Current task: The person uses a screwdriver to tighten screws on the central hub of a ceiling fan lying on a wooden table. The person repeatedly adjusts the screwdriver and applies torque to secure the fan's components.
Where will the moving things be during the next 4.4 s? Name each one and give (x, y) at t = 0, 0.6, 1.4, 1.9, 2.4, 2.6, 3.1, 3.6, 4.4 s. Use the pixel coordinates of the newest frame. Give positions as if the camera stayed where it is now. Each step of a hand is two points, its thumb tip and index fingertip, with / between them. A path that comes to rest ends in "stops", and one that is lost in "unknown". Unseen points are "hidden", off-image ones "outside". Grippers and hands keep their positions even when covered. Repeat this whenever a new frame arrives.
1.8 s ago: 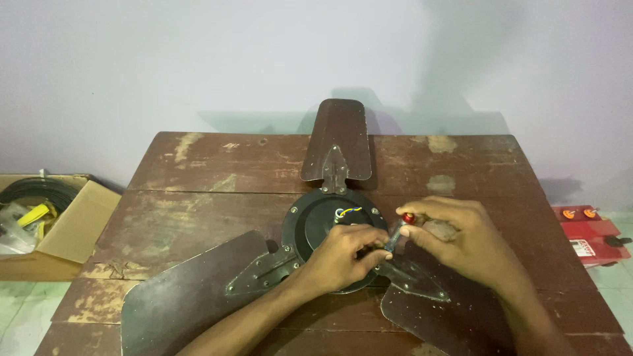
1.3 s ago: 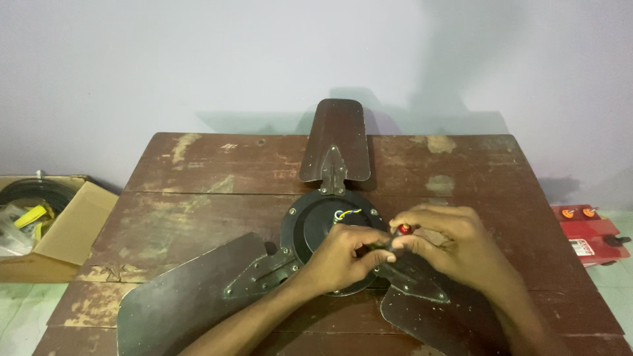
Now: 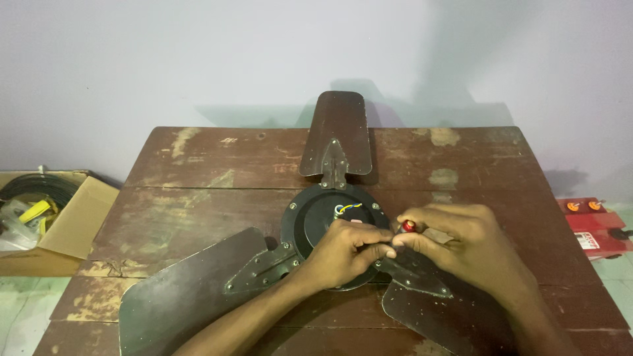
clear tester screwdriver with red cap: (399, 236) (399, 245) (397, 252) (395, 243) stops
left hand: (393, 254)/(396, 244) (395, 260)/(398, 253) (395, 265)/(379, 256) (391, 257)/(383, 252) (386, 255)/(385, 252) (390, 255)/(388, 252) (389, 256)/(389, 250) (388, 256)/(390, 253) (388, 257)/(394, 249)
right hand: (402, 242)/(403, 219) (400, 257)/(396, 241) (400, 260)/(386, 244) (393, 256)/(391, 240) (396, 256)/(396, 240) (396, 256)/(394, 240) (398, 256)/(393, 239) (394, 261)/(392, 247) (393, 259)/(393, 245)

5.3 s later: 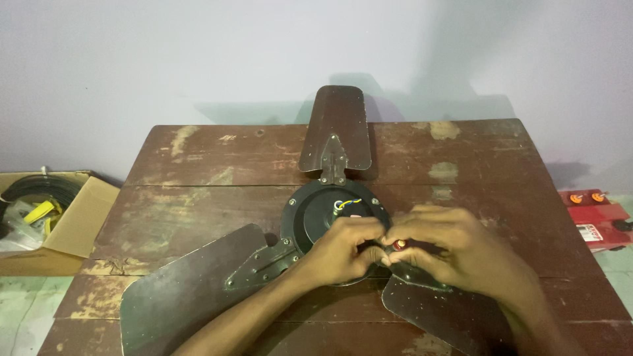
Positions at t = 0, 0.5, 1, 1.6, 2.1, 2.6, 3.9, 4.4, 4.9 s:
right hand: (394, 260)/(385, 245) (401, 248)/(385, 252) (413, 241)/(384, 245) (391, 254)/(380, 239) (393, 249)/(379, 230) (394, 252)/(386, 235) (397, 245)/(388, 230) (394, 258)/(385, 241) (390, 257)/(384, 239)

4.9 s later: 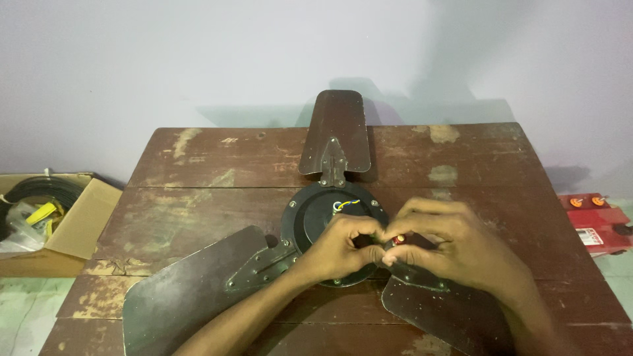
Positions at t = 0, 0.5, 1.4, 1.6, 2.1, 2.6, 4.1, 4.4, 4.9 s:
right hand: (390, 258)/(384, 239) (389, 260)/(387, 238) (392, 257)/(381, 238) (394, 254)/(381, 233) (393, 251)/(381, 235) (395, 255)/(379, 238) (392, 243)/(381, 235) (394, 244)/(385, 234) (398, 245)/(388, 239)

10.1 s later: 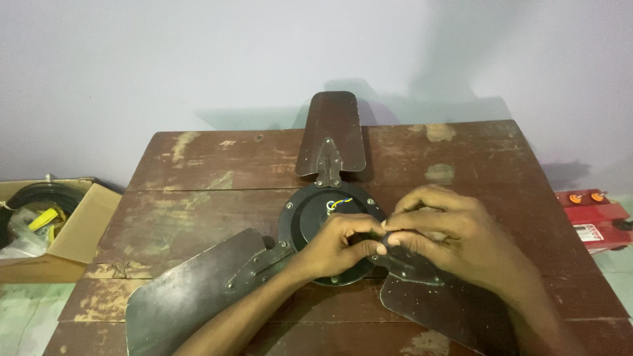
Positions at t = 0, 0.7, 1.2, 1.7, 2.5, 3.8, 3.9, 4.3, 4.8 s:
right hand: (396, 242)/(388, 229) (392, 240)/(383, 228) (393, 231)/(391, 216) (395, 235)/(395, 213) (403, 236)/(391, 215) (390, 243)/(379, 225) (395, 239)/(381, 218) (390, 242)/(382, 233) (396, 238)/(385, 214)

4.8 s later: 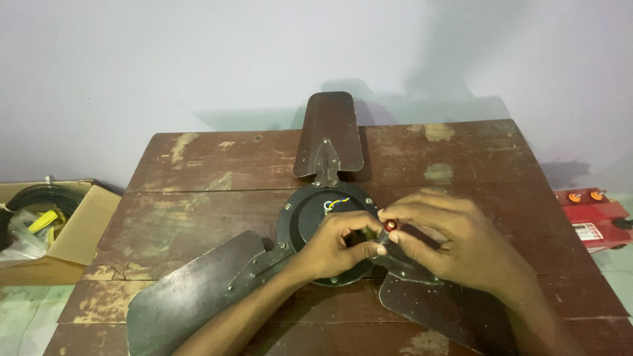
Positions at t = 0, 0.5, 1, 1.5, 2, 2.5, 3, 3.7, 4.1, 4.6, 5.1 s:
clear tester screwdriver with red cap: (384, 235) (383, 238) (386, 235) (384, 233) (383, 234) (385, 236) (385, 236) (382, 217) (384, 213) (365, 202) (367, 204)
left hand: (384, 250)/(384, 239) (385, 250)/(386, 237) (384, 250)/(391, 236) (385, 250)/(384, 239) (383, 248)/(385, 236) (383, 249)/(391, 237) (383, 248)/(391, 235) (373, 234)/(378, 232) (378, 234)/(381, 221) (364, 218)/(367, 213) (366, 218)/(370, 213)
right hand: (395, 239)/(384, 215) (394, 240)/(381, 227) (399, 234)/(384, 217) (395, 236)/(386, 213) (394, 235)/(392, 214) (396, 233)/(393, 213) (395, 235)/(392, 215) (406, 218)/(396, 192) (395, 235)/(400, 220) (379, 268)/(377, 256) (386, 265)/(388, 261)

